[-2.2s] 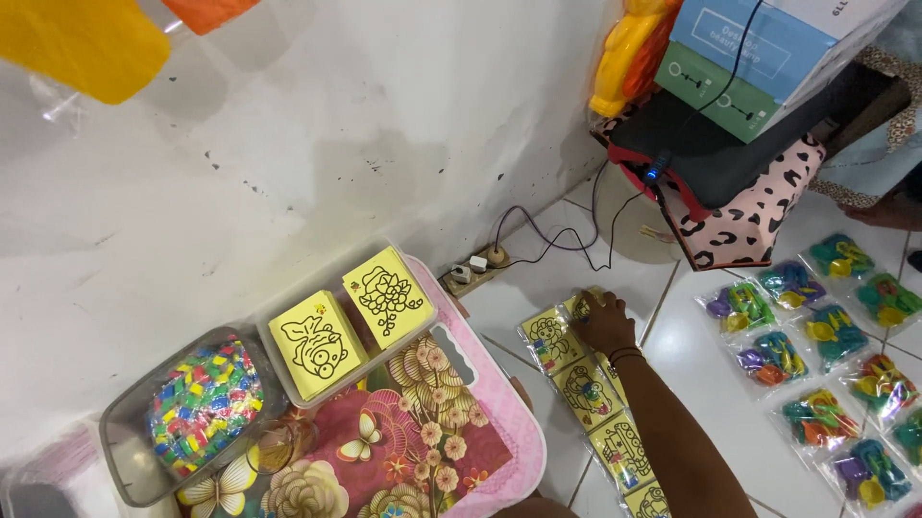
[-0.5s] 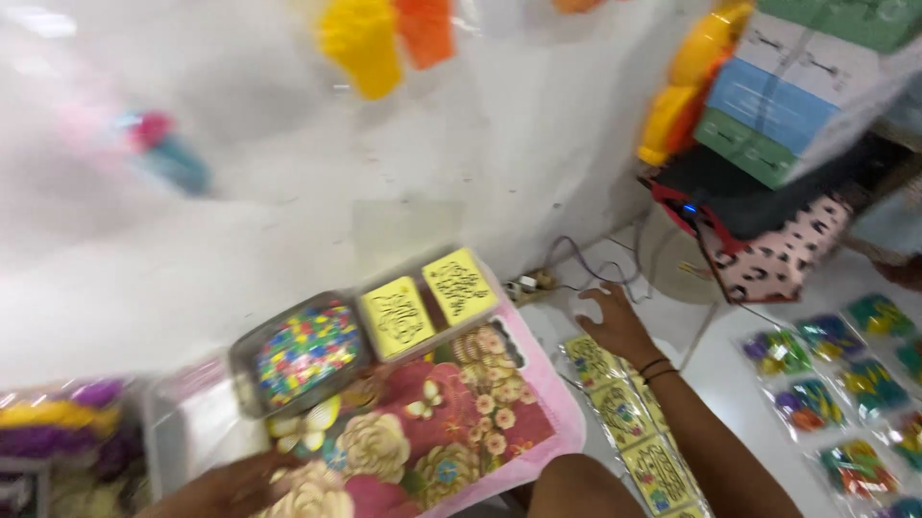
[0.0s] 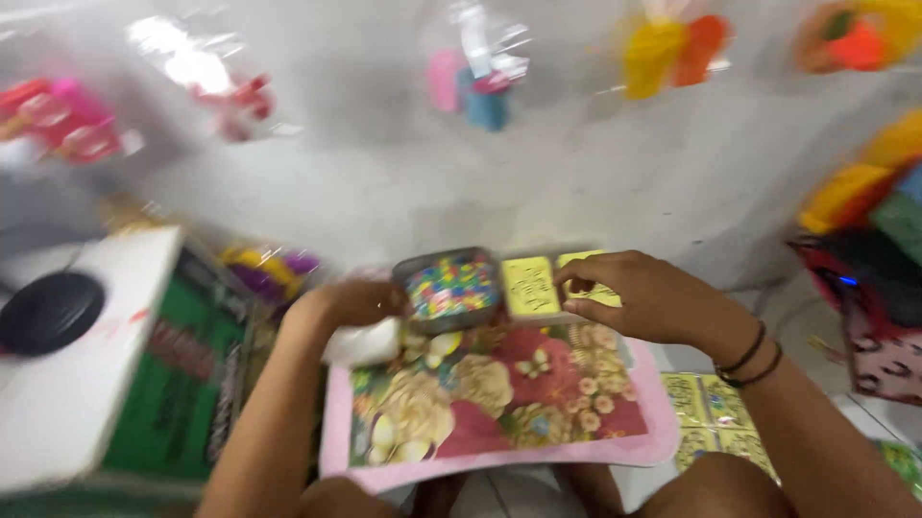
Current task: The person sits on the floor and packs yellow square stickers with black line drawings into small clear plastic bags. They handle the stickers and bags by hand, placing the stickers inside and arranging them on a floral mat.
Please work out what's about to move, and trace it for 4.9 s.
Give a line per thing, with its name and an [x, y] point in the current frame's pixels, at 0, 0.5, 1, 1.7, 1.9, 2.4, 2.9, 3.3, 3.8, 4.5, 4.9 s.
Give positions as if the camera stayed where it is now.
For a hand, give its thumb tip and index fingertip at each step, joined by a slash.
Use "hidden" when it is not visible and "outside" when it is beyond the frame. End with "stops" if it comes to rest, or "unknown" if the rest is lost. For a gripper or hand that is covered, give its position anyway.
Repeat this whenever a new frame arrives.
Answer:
small clear plastic bag: hidden hidden hidden hidden hidden [354, 321] [384, 307] [449, 324] [444, 273] [429, 286] [428, 296]
left hand: [403, 308]/[404, 300] [421, 313]/[421, 304] [416, 327]/[412, 313] [374, 326]/[378, 325] [356, 322]/[361, 319] [351, 326]/[351, 315] [365, 302]/[371, 298] [435, 330]/[452, 318] [478, 355]/[475, 344] [435, 293]/[436, 282] [427, 300]/[423, 305]
right hand: [576, 305]/[561, 289] [501, 373]/[519, 364] [494, 401]/[528, 386] [477, 394]/[500, 373] [487, 386]/[499, 365] [494, 381]/[501, 359] [468, 360]/[439, 306] [461, 335]/[436, 303] [487, 304]/[444, 254] [495, 320]/[426, 256] [460, 303]/[438, 226]

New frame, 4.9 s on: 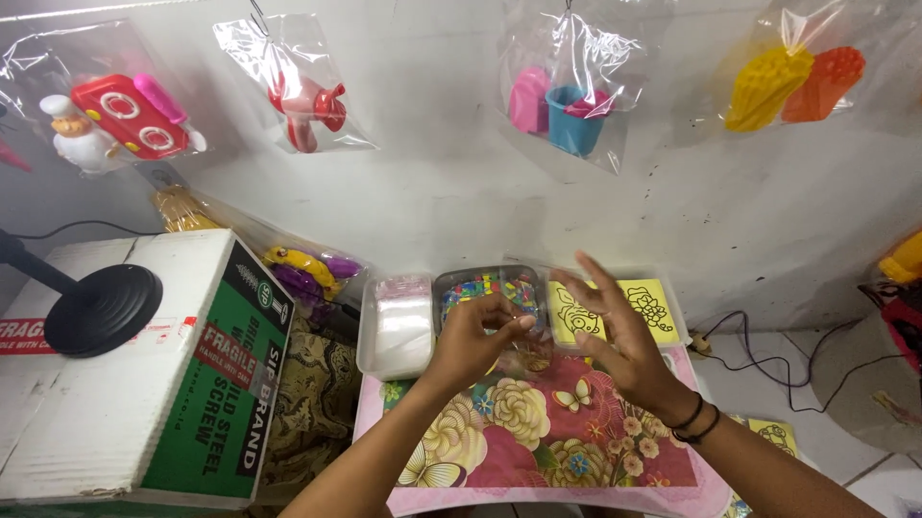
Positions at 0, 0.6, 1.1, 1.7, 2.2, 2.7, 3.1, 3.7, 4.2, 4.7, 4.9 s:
small clear plastic bag: [530, 319] [533, 326] [531, 324] [535, 336] [535, 326] [531, 330] [539, 339] [530, 339] [525, 348] stops
left hand: [531, 324]/[521, 327] [527, 345]/[526, 340] [518, 339]/[512, 348] [525, 360]/[522, 359] [522, 360]/[522, 359] [514, 351]/[511, 359] [517, 351]/[511, 364] [515, 349]/[502, 372] [513, 356]/[495, 369] [507, 356]/[487, 369] [506, 356]/[487, 371]
right hand: [580, 339]/[575, 252] [566, 303]/[560, 303] [573, 300]/[572, 302] [573, 307]/[540, 340] [563, 329]/[521, 345] [581, 310]/[538, 328] [575, 319]/[532, 334] [613, 303]/[541, 319] [593, 325]/[589, 304] [612, 332]/[610, 319] [619, 331]/[615, 315]

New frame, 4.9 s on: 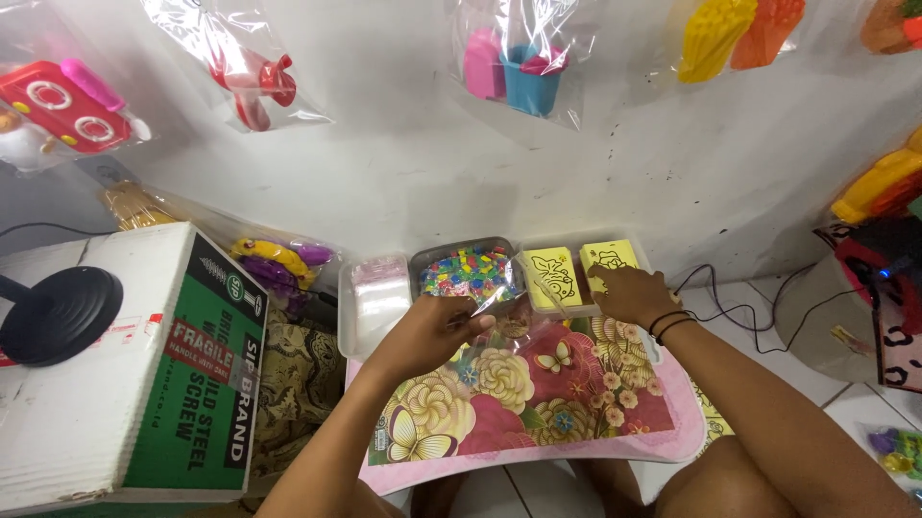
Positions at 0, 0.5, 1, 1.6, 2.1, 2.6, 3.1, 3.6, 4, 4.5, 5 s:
yellow sticker with grape drawing: [609, 259] [601, 268] [554, 271] [519, 286] [506, 270] [507, 277] [490, 289] [480, 291] [482, 283] [472, 291] [451, 300]
small clear plastic bag: [501, 312] [499, 315] [490, 320] [482, 321] [479, 315] stops
left hand: [485, 321]/[468, 338] [485, 324]/[470, 334] [470, 323]/[459, 332] [462, 322]/[453, 331] [459, 318]/[451, 327] [455, 310]/[450, 315] [457, 312]/[453, 317] [457, 312]/[453, 316] stops
right hand: [597, 292]/[593, 278] [623, 277]/[616, 241] [598, 258]/[568, 252] [568, 270]/[559, 240] [585, 254]/[587, 228] [580, 257]/[581, 237] [571, 264]/[570, 243] [567, 266]/[565, 243] [569, 262]/[568, 238] [565, 266]/[561, 241] [559, 271]/[552, 243]

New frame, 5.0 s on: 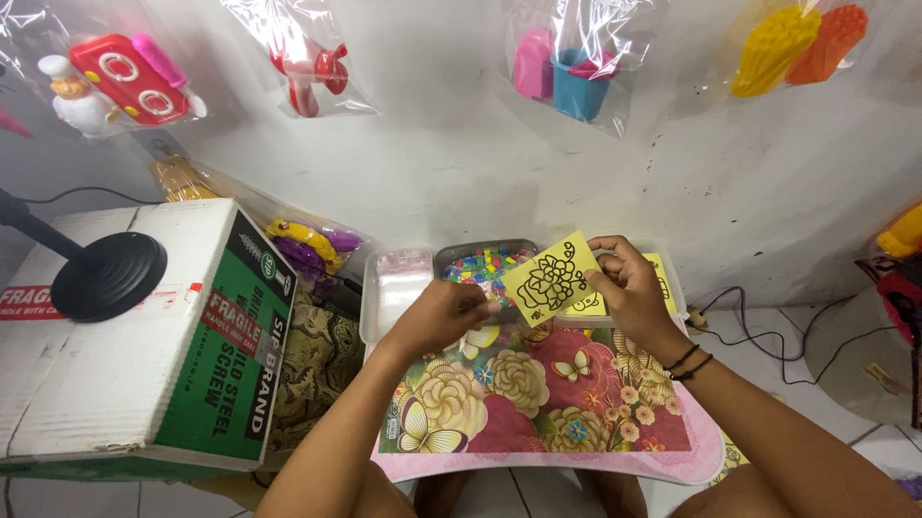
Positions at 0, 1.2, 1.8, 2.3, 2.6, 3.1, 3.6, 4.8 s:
yellow sticker with grape drawing: [552, 278] [534, 297] [517, 316] [518, 324] [517, 324] [518, 325] [513, 326] [497, 327]
small clear plastic bag: [503, 314] [513, 320] [520, 316] [522, 319] [521, 320] [522, 321] [520, 320] [508, 318]
left hand: [493, 309]/[485, 317] [504, 315]/[503, 318] [505, 314]/[500, 321] [511, 318]/[506, 323] [515, 322]/[510, 327] [516, 324]/[510, 327] [516, 322]/[511, 321] [503, 319]/[499, 317]
right hand: [591, 276]/[586, 248] [571, 287]/[562, 258] [574, 276]/[545, 279] [549, 303]/[541, 293] [541, 317]/[548, 318] [543, 314]/[553, 323] [535, 310]/[539, 322] [540, 306]/[544, 324]

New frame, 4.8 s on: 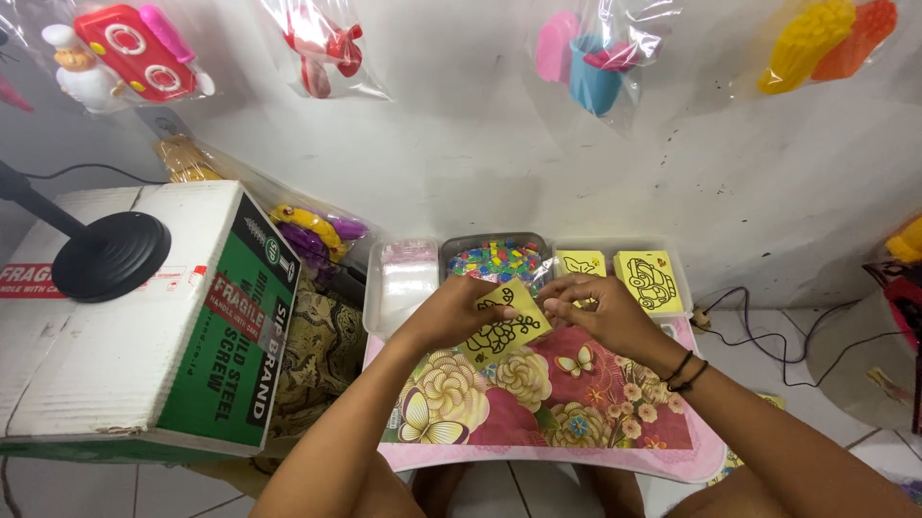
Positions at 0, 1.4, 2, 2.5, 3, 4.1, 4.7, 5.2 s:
left hand: [510, 314]/[506, 312] [497, 302]/[492, 299] [501, 311]/[499, 302] stops
right hand: [548, 303]/[551, 320] [534, 350]/[533, 327] [537, 349]/[538, 335] [562, 334]/[546, 336] [551, 319]/[544, 315] [543, 368]/[544, 372] [555, 379]/[556, 381] [565, 383]/[564, 379]

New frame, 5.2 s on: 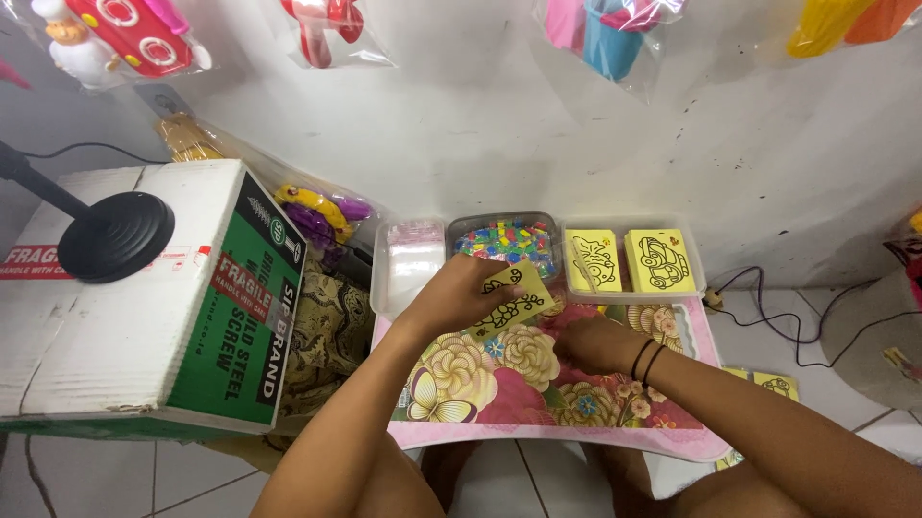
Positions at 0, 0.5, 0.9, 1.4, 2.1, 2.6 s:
yellow sticker with grape drawing: [514, 298] [513, 299] [512, 298] [511, 298] [509, 303] [518, 318]
left hand: [514, 290]/[512, 284] [515, 291]/[512, 285] [514, 291]/[511, 283] [514, 293]/[512, 283] [515, 298]/[513, 287] [526, 308]/[517, 299]
right hand: [574, 366]/[573, 362] [561, 382]/[571, 373] [554, 370]/[558, 369] [559, 369]/[560, 370] [597, 281]/[587, 278] [606, 277]/[592, 269]

